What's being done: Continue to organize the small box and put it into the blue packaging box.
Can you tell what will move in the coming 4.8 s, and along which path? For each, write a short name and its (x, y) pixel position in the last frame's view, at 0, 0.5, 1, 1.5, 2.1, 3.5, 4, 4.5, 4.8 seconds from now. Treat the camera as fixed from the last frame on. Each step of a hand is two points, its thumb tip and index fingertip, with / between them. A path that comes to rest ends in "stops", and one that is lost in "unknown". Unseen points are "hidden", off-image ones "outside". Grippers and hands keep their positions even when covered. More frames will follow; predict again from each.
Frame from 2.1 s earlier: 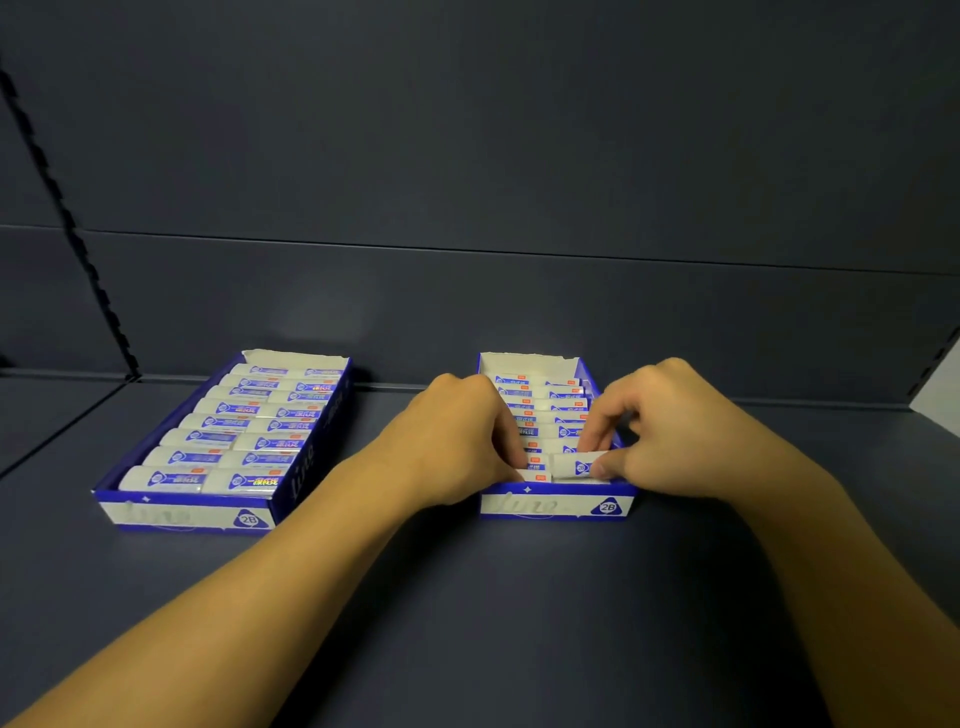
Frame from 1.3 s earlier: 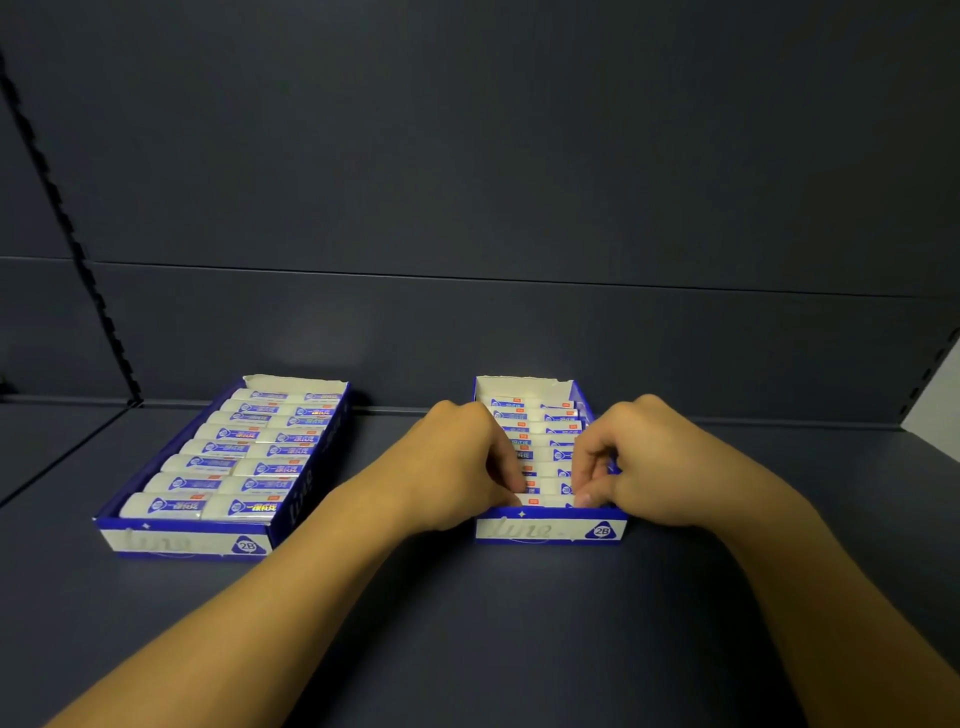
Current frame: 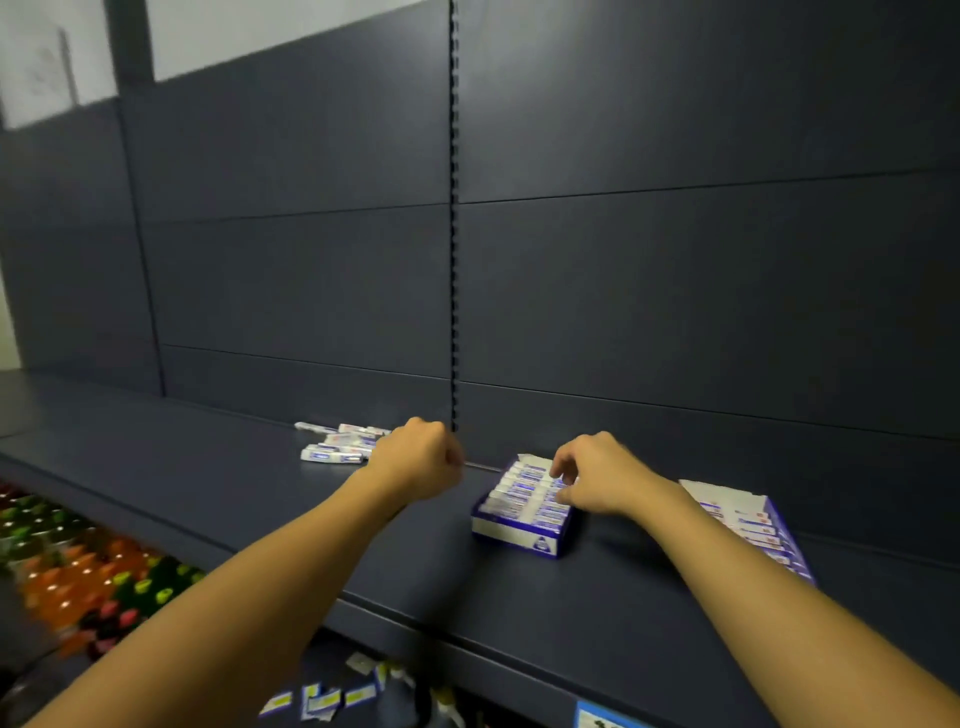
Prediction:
small white gum pack: hidden hidden hidden (307, 451) (317, 454) (339, 445) (394, 480) (465, 530) (517, 549)
small white gum pack: hidden hidden (339, 458) (339, 458) (334, 454) (362, 457) (431, 511) (520, 584) (595, 628)
left hand: (450, 466)/(458, 470) (288, 490)/(296, 491) (264, 466)/(269, 468) (295, 441)/(307, 442) (309, 450)/(316, 446) (327, 444)/(337, 443) (380, 477)/(389, 474) (449, 527)/(460, 515) (500, 542)/(513, 538)
right hand: (560, 500)/(551, 480) (395, 499)/(390, 484) (354, 476)/(353, 463) (359, 447)/(356, 439) (345, 454)/(344, 442) (369, 469)/(370, 460) (433, 524)/(442, 514) (528, 598)/(535, 589) (604, 642)/(610, 628)

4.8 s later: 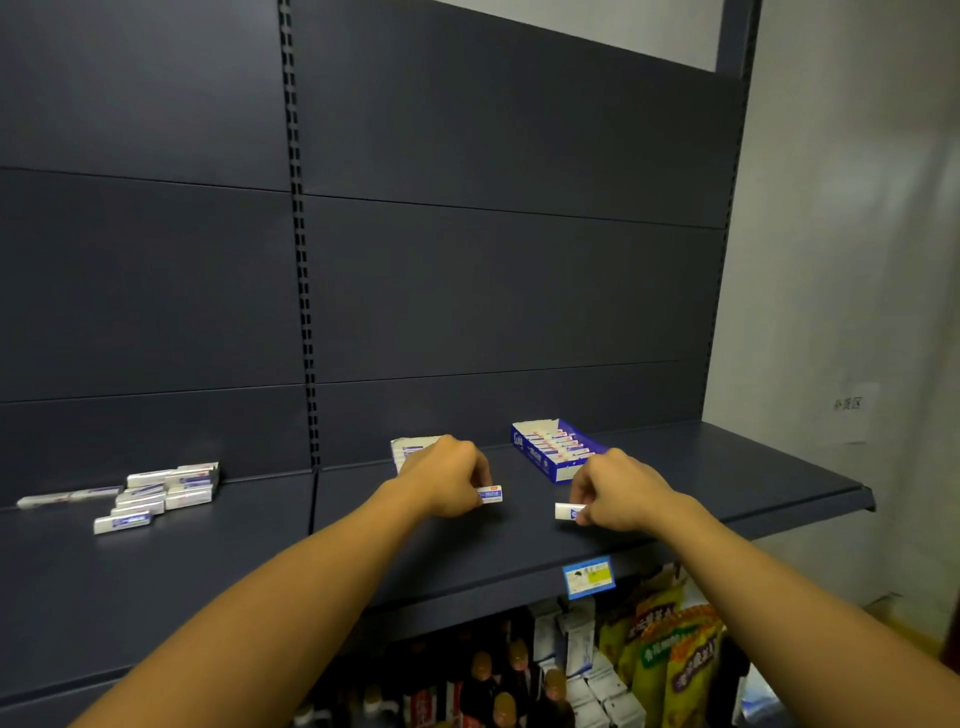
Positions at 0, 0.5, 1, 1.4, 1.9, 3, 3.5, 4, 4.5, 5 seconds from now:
small white gum pack: (489, 494) (546, 453) (552, 441) (559, 437) (572, 454) stops
small white gum pack: (570, 512) (611, 466) (586, 438) (584, 439) (584, 445) (587, 458) (585, 459) (587, 459) (591, 453) (595, 453)
left hand: (480, 493)/(484, 487) (540, 455)/(544, 445) (551, 444)/(550, 434) (561, 440)/(557, 433) (565, 455)/(570, 447) (565, 459)/(566, 460) (564, 458)/(564, 460) (563, 457)/(568, 459) (561, 456)/(563, 455) (522, 431)/(519, 430)
right hand: (576, 518)/(576, 508) (612, 475)/(612, 463) (589, 446)/(586, 437) (587, 448)/(581, 439) (587, 452)/(581, 442) (589, 458)/(580, 452) (592, 459)/(588, 454) (591, 459)/(587, 457) (591, 452)/(589, 449) (558, 433)/(552, 427)

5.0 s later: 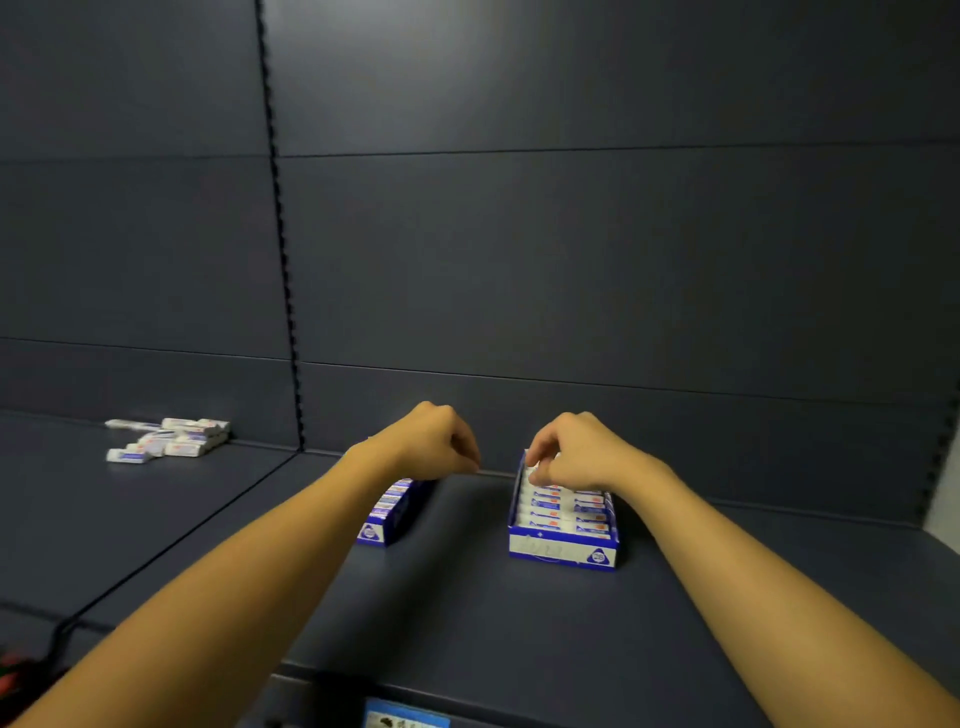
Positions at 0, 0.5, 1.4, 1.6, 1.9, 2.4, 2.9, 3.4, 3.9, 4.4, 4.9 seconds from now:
small white gum pack: (127, 455) (127, 455) (127, 455) (127, 455) (127, 455) (129, 458) (111, 422) (79, 396) (91, 405) (156, 444) (205, 483)
small white gum pack: hidden hidden (182, 451) (182, 451) (182, 451) (182, 451) (182, 449) (182, 457) (167, 421) (224, 447) (274, 531)
left hand: (473, 465)/(476, 461) (312, 458)/(321, 457) outside/(20, 471) (5, 479)/(27, 464) (43, 450)/(66, 438) (106, 460)/(124, 445) (101, 428)/(105, 421) (59, 399)/(67, 398) (71, 412)/(84, 405) (131, 447)/(150, 442) (179, 489)/(200, 479)
right hand: (530, 480)/(526, 469) (421, 463)/(405, 450) (127, 483)/(130, 470) (131, 465)/(131, 453) (154, 440)/(153, 429) (182, 440)/(173, 437) (173, 445)/(168, 438) (169, 463)/(173, 451) (144, 442)/(152, 415) (193, 464)/(195, 449) (250, 548)/(240, 536)

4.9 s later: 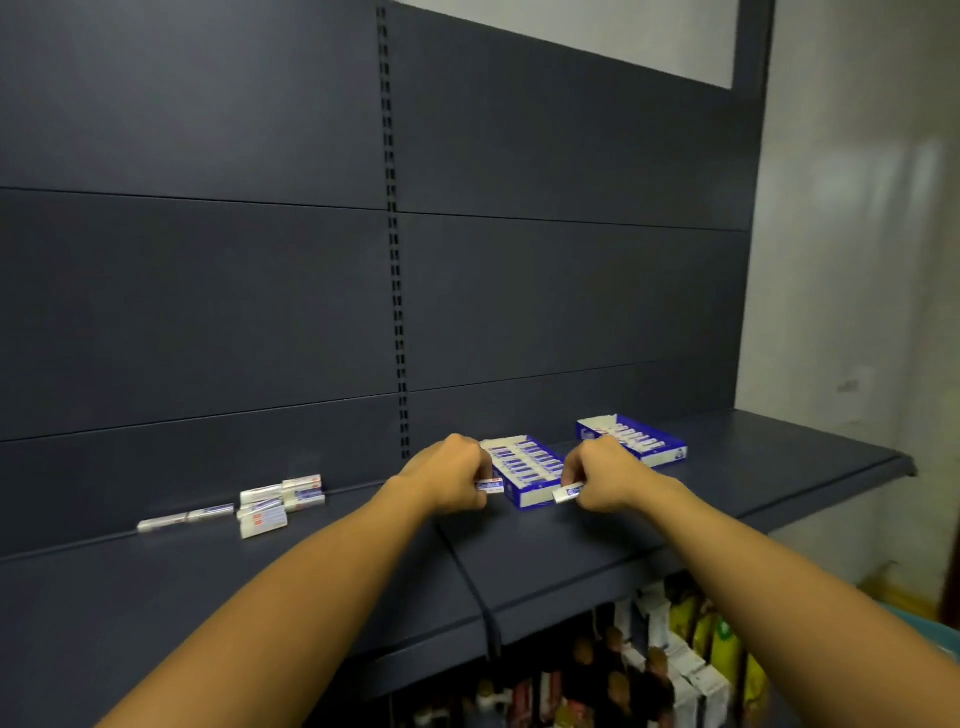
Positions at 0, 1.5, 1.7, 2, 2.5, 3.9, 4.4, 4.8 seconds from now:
small white gum pack: (490, 485) (638, 438) (632, 432) (620, 424) (614, 416) (598, 427) stops
small white gum pack: (569, 492) (710, 431) (695, 425) (673, 413) (666, 395) (621, 419) stops
left hand: (479, 495)/(482, 484) (641, 442)/(632, 430) (632, 437)/(623, 425) (621, 428)/(612, 419) (613, 417)/(607, 411) (558, 414)/(555, 407) (553, 429)/(550, 423) (548, 433)/(544, 423)
right hand: (585, 499)/(569, 497) (711, 439)/(711, 431) (701, 431)/(697, 424) (682, 417)/(675, 414) (677, 397)/(668, 396) (622, 420)/(613, 414) (620, 426)/(613, 421) (623, 408)/(608, 401)

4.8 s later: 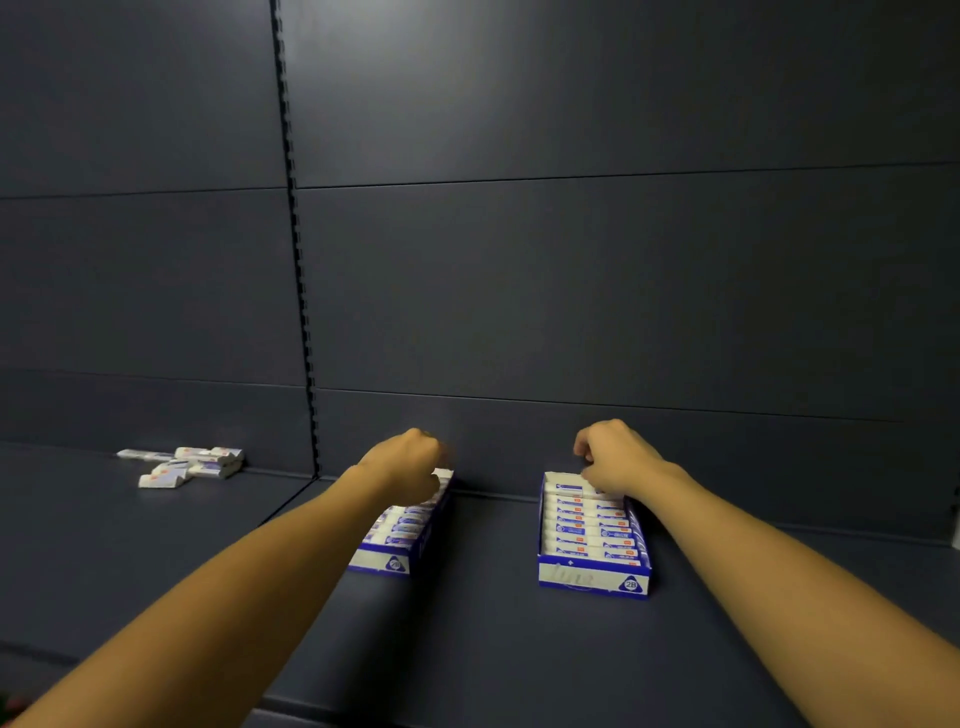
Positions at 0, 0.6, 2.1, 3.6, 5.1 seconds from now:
left hand: (428, 476)/(447, 461) (227, 502)/(256, 482) (25, 512)/(63, 498) (148, 462)/(154, 465) (141, 474)/(158, 455)
right hand: (592, 471)/(578, 454) (416, 470)/(399, 462) (176, 484)/(178, 482) (194, 463)/(200, 451) (185, 477)/(189, 470)

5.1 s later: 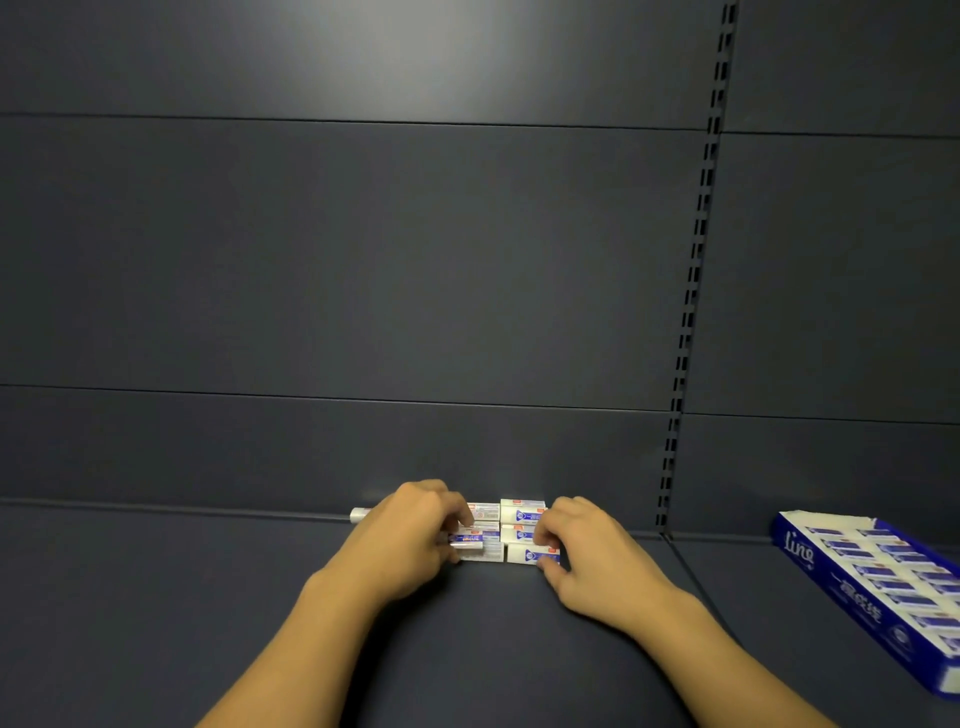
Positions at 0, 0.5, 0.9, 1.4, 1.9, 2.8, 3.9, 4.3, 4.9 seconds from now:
small white gum pack: (466, 540) (473, 545) (472, 548) (486, 536) (539, 551) hidden outside outside outside
small white gum pack: (533, 554) (533, 555) (534, 548) (558, 539) (675, 587) outside outside outside outside
left hand: (458, 548)/(473, 517) (460, 554)/(477, 525) (454, 555)/(475, 530) (476, 543)/(488, 522) (526, 559)/(536, 536) outside outside outside outside
right hand: (536, 550)/(532, 537) (543, 548)/(539, 541) (540, 549)/(534, 523) (578, 549)/(567, 529) (714, 596)/(691, 567) outside outside outside outside

